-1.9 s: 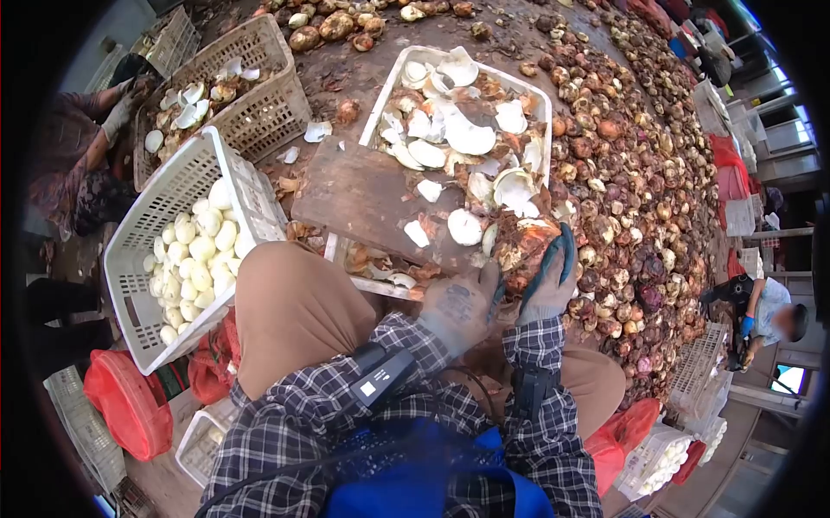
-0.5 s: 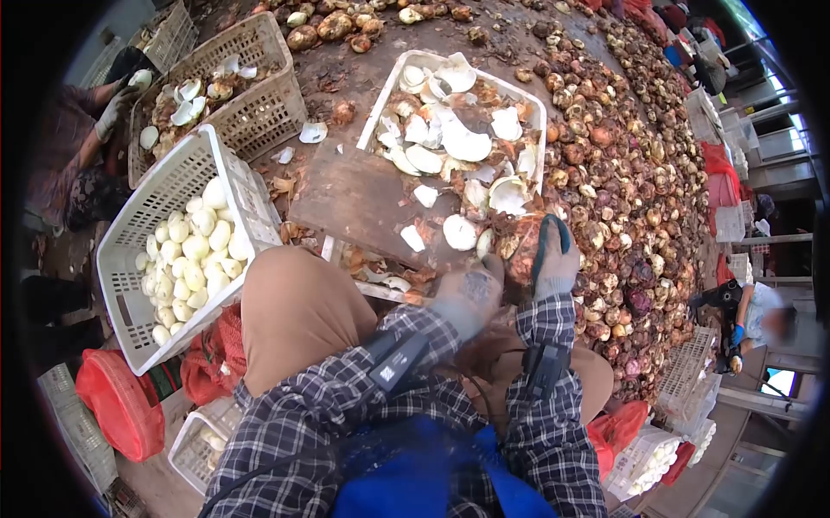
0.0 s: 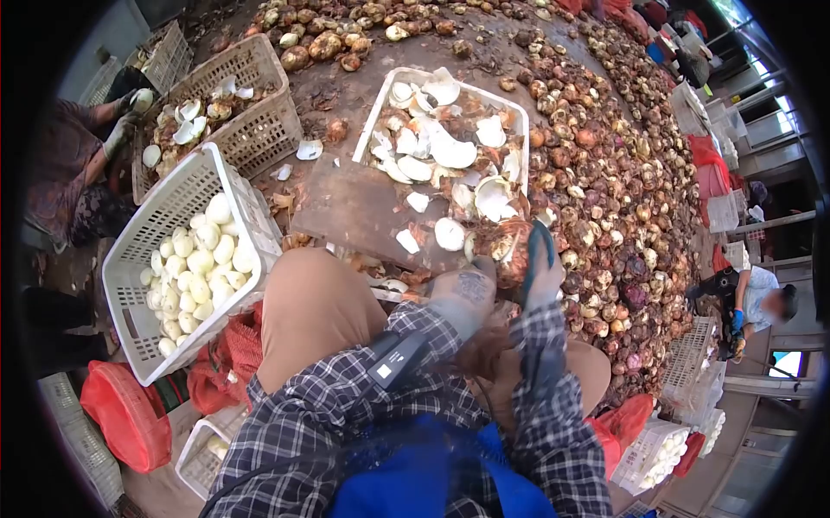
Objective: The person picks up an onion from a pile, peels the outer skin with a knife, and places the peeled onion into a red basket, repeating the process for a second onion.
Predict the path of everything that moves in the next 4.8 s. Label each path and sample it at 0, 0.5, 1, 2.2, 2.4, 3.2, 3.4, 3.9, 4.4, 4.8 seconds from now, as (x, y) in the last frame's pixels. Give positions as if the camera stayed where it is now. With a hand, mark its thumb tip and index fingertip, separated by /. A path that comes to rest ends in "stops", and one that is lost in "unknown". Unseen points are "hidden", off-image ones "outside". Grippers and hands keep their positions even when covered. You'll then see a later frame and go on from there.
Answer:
large onion: (516, 253) (513, 232) (510, 230) (509, 239) (498, 236) (504, 249) (506, 255) (509, 257) (505, 252) (500, 252)
knife with a wooden handle: hidden hidden hidden (462, 261) (453, 248) (454, 267) (458, 296) hidden hidden hidden
left hand: (481, 291)/(473, 271) (478, 270)/(471, 256) (482, 267)/(467, 246) (465, 276)/(452, 267) (459, 271)/(444, 267) (466, 247)/(470, 252) (470, 275)/(474, 275) (479, 290)/(466, 272) (471, 291)/(459, 269) (462, 292)/(457, 270)
right hand: (531, 235)/(539, 224) (524, 210)/(529, 209) (530, 201)/(531, 203) (502, 230)/(532, 193) (501, 234)/(516, 195) (488, 278)/(540, 234) (491, 274)/(536, 227) (527, 255)/(538, 227) (509, 245)/(527, 223) (506, 245)/(523, 222)

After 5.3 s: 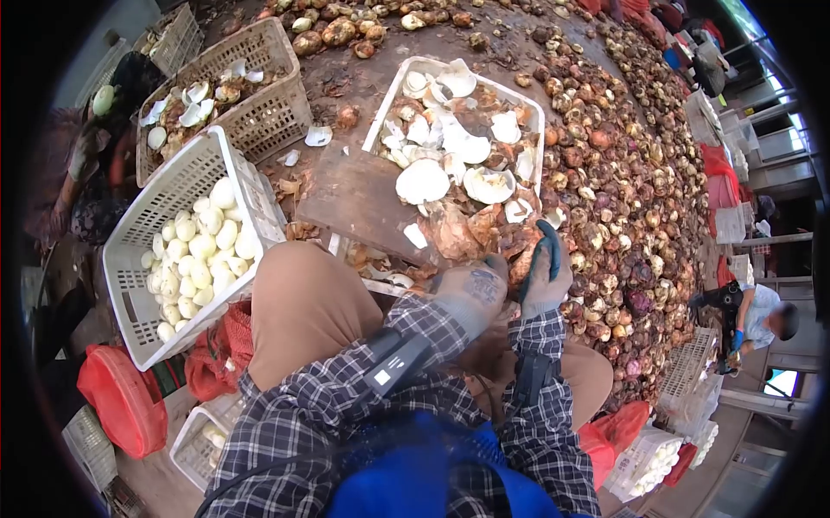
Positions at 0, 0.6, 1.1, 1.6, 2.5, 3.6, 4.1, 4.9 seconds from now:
large onion: (527, 258) (521, 256) (517, 247) (517, 255) (512, 252) (515, 266) (525, 266) (522, 280)
knife with a wooden handle: hidden hidden hidden hidden (469, 253) (473, 281) (480, 274) (465, 289)
left hand: (486, 295)/(481, 273) (477, 289)/(473, 267) (482, 279)/(467, 258) (474, 273)/(464, 255) (470, 268)/(461, 246) (477, 250)/(489, 246) (488, 279)/(488, 270) (457, 317)/(454, 295)
right hand: (543, 246)/(547, 226) (539, 236)/(542, 220) (550, 221)/(542, 214) (507, 278)/(556, 236) (485, 274)/(555, 234) (519, 287)/(539, 236) (533, 263)/(548, 247) (516, 290)/(552, 254)

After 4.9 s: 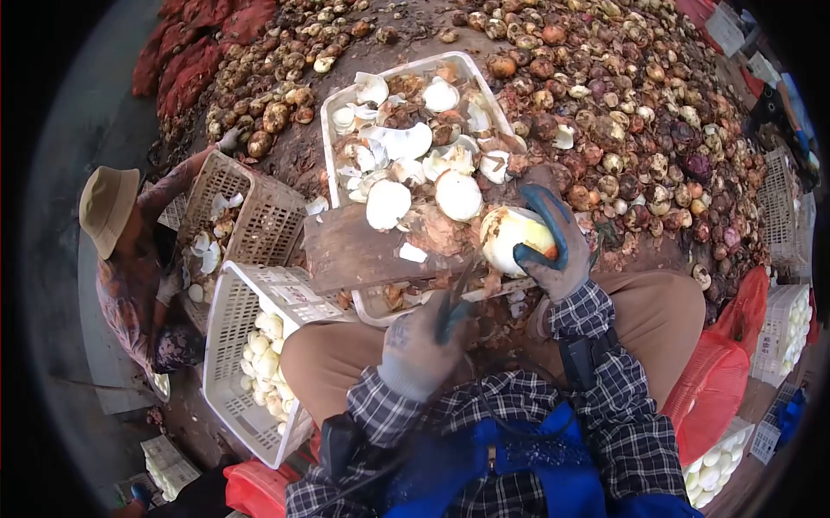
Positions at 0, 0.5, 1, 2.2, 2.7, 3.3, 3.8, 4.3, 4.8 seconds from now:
large onion: (517, 241) (512, 241) (509, 240) (522, 214) (506, 213) (502, 212) (491, 214) (492, 208) (492, 207)
knife with a wooden handle: (460, 285) (484, 265) (486, 270) (499, 257) hidden hidden hidden hidden (455, 232)
left hand: (464, 318)/(455, 296) (485, 299)/(472, 265) (487, 313)/(475, 283) (500, 294)/(482, 265) (458, 272)/(443, 257) (465, 286)/(445, 271) (464, 281)/(444, 266) (460, 279)/(443, 265) (457, 255)/(443, 251)
right hand: (514, 256)/(536, 192) (503, 263)/(526, 195) (512, 244)/(530, 191) (544, 205)/(544, 178) (508, 205)/(521, 175) (506, 207)/(516, 173) (483, 224)/(502, 176) (483, 227)/(512, 169) (484, 233)/(514, 164)

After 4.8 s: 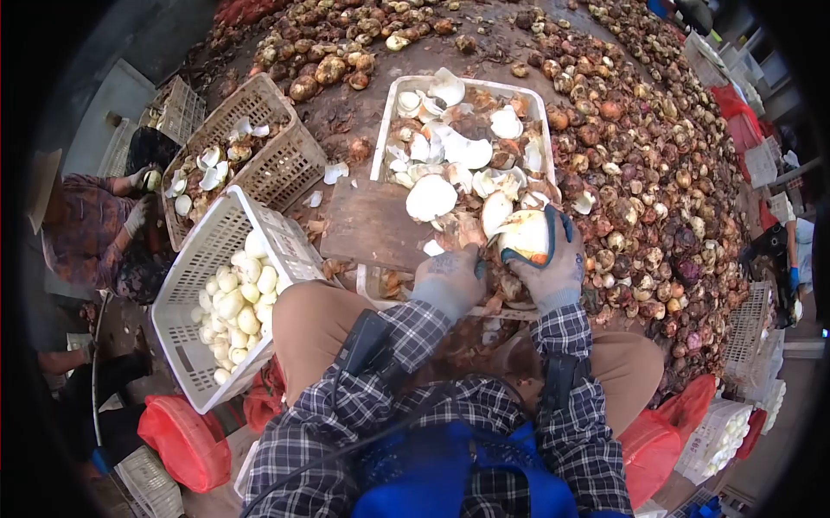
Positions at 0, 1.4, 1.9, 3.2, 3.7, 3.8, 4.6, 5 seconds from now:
large onion: (527, 240) (532, 258) (528, 251) (529, 246) (526, 234) stops
knife with a wooden handle: (486, 249) hidden hidden (457, 182) (442, 201) (453, 203) (492, 252) (493, 248)
left hand: (481, 269)/(467, 261) (482, 251)/(469, 240) (487, 294)/(470, 276) (469, 199)/(459, 207) (457, 231)/(446, 232) (464, 233)/(451, 233) (482, 293)/(466, 271) (491, 266)/(476, 256)
right hand: (511, 259)/(558, 212) (536, 296)/(551, 220) (515, 277)/(554, 218) (538, 282)/(529, 212) (505, 251)/(563, 210) (505, 251)/(555, 205) (512, 255)/(547, 197) (509, 256)/(544, 197)

